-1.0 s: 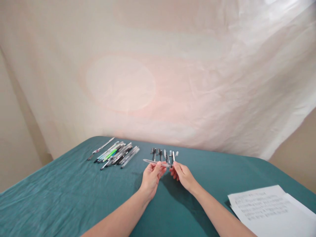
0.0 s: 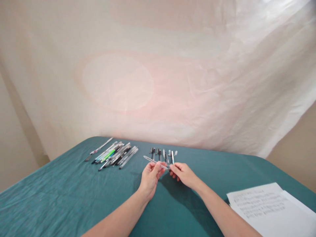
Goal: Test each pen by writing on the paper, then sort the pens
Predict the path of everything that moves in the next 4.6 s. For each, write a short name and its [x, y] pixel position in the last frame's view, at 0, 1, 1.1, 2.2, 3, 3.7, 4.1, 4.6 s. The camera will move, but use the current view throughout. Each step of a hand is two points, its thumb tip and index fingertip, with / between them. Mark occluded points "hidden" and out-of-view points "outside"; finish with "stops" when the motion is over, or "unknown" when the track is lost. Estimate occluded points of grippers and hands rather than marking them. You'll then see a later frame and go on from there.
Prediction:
thin ink refill: hidden hidden hidden hidden [186, 158] [180, 163] stops
right hand: [171, 166]/[170, 173] [169, 171]/[171, 175] [170, 169]/[170, 175] [172, 172]/[171, 176] [191, 167]/[194, 172] [182, 160]/[182, 164] [181, 151]/[178, 149] [178, 154]/[175, 155]

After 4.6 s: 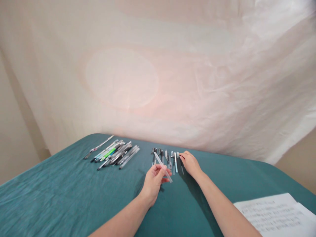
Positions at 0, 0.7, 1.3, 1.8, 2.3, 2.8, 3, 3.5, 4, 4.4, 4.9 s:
clear pen barrel: [163, 167] [166, 168] [165, 168] [166, 169] [172, 162] [185, 163] stops
left hand: [166, 167]/[166, 169] [168, 169]/[170, 170] [167, 169]/[169, 171] [168, 169]/[170, 171] [169, 170]/[172, 171] [166, 167]/[170, 173] [164, 164]/[169, 170] [130, 155]/[130, 152] [123, 155]/[122, 153] [123, 154]/[119, 155] [138, 145]/[135, 150]
right hand: [182, 156]/[178, 157] [178, 154]/[176, 157] [180, 161]/[180, 163] [180, 155]/[182, 159] [173, 157]/[172, 161] [183, 158]/[184, 159] [183, 158]/[183, 160] [187, 155]/[185, 160] [188, 154]/[185, 158] [188, 153]/[185, 157] [191, 152]/[187, 156]

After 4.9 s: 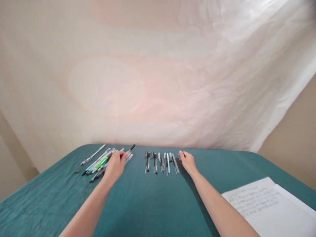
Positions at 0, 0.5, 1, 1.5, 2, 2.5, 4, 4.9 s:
black grip pen: [126, 154] [169, 170] [178, 182] stops
left hand: [128, 153]/[127, 158] [170, 167]/[171, 169] [179, 175]/[180, 179] [182, 179]/[181, 184] [180, 178]/[182, 183] stops
right hand: [181, 152]/[179, 156] [180, 153]/[178, 156] [183, 162]/[183, 168] [183, 164]/[182, 168] [185, 162]/[183, 168] [186, 161]/[182, 167] [185, 163]/[181, 166] [183, 165]/[182, 168]

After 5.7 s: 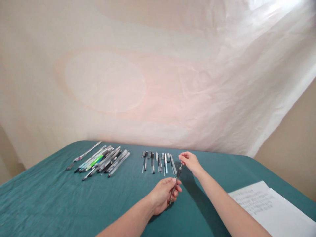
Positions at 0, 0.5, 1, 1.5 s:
left hand: [177, 179]/[180, 184] [175, 178]/[179, 183] [172, 176]/[176, 179] [176, 178]/[178, 182]
right hand: [179, 156]/[180, 156] [174, 154]/[175, 156] [178, 159]/[176, 164] [181, 155]/[180, 157]

